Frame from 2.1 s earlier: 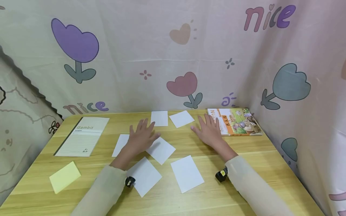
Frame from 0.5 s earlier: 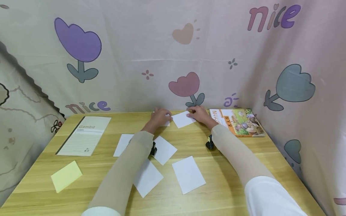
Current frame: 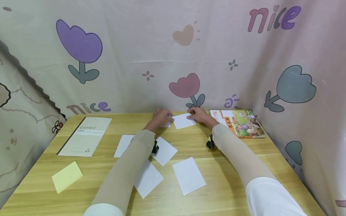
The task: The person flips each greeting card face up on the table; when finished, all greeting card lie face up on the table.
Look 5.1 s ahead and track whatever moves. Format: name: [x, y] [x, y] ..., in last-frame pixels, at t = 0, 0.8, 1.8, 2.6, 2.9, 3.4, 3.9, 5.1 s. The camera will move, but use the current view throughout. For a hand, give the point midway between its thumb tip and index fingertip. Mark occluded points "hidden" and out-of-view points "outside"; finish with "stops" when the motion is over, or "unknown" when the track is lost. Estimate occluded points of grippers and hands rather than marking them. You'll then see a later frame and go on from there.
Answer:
white greeting card with red calligraphy 桃李满天下: [183, 121] [183, 121] [183, 121] [183, 122] [183, 122] [183, 121] [181, 122] [183, 128]
left hand: [170, 119] [169, 118] [169, 118] [171, 118] [171, 118] [171, 116] [168, 113] [177, 126]
right hand: [184, 115] [185, 116] [185, 116] [186, 118] [186, 117] [187, 115] [186, 116] [191, 126]

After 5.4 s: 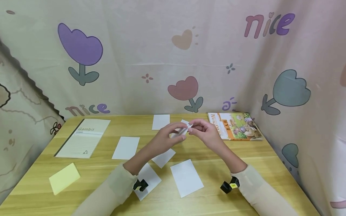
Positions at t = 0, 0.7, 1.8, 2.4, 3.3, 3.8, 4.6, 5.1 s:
white greeting card with red calligraphy 桃李满天下: [183, 128] [186, 135] [190, 137] [193, 132] stops
left hand: [184, 133] [175, 126] [176, 127] [179, 124] [178, 128] [178, 129] [170, 166] [170, 170]
right hand: [186, 128] [186, 125] [195, 127] [196, 124] [195, 127] [194, 128] [186, 161] [186, 165]

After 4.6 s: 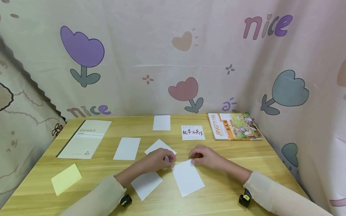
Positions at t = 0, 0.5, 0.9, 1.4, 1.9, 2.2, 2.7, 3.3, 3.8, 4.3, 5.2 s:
white greeting card with red calligraphy 师恩难忘: [188, 178] [187, 178] [187, 177] [187, 176] [186, 165] [181, 152] [174, 147] [186, 135] [186, 135] [185, 140] [185, 134]
left hand: [171, 166] [171, 170] [170, 169] [170, 169] [173, 153] [172, 136] [171, 132] [180, 142] [173, 137] [173, 135] [169, 128]
right hand: [187, 161] [186, 165] [187, 164] [188, 164] [191, 154] [189, 144] [185, 143] [194, 130] [193, 129] stops

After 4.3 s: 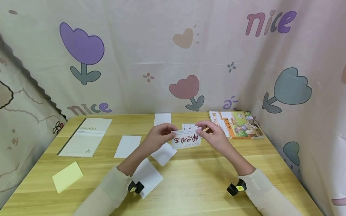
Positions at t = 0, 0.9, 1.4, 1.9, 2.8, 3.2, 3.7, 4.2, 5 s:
white greeting card with red calligraphy 师恩难忘: [186, 139] [185, 134] [175, 149] [182, 146] [197, 150] [198, 150] [196, 152] stops
left hand: [173, 134] [170, 126] [172, 131] [173, 138] [184, 144] [184, 145] [179, 141] [154, 136] [151, 119]
right hand: [193, 129] [193, 127] [186, 130] [188, 134] [203, 142] [202, 143] [201, 142] [177, 139] [167, 116]

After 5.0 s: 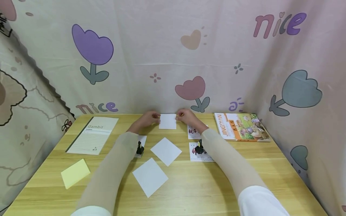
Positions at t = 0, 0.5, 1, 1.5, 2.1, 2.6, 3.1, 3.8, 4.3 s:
white greeting card with pink blossoms: [168, 121] [168, 121] [167, 122] [168, 122] [172, 127] [179, 140] [176, 147] [188, 127] [185, 133]
left hand: [156, 119] [157, 115] [158, 116] [158, 114] [161, 116] [168, 126] [172, 131] [177, 134] [170, 128]
right hand: [172, 117] [171, 116] [171, 117] [172, 114] [177, 118] [184, 129] [185, 137] [195, 123] [194, 123]

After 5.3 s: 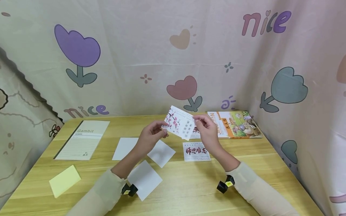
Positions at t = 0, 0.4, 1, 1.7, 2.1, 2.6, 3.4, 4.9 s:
white greeting card with pink blossoms: [180, 123] [169, 127] [174, 151] [177, 139] [167, 131] [165, 127] [166, 133] [165, 133]
left hand: [163, 128] [154, 123] [169, 136] [162, 133] [153, 122] [152, 121] [152, 128] [154, 147]
right hand: [191, 120] [175, 139] [177, 132] [182, 127] [173, 123] [170, 121] [170, 126] [163, 156]

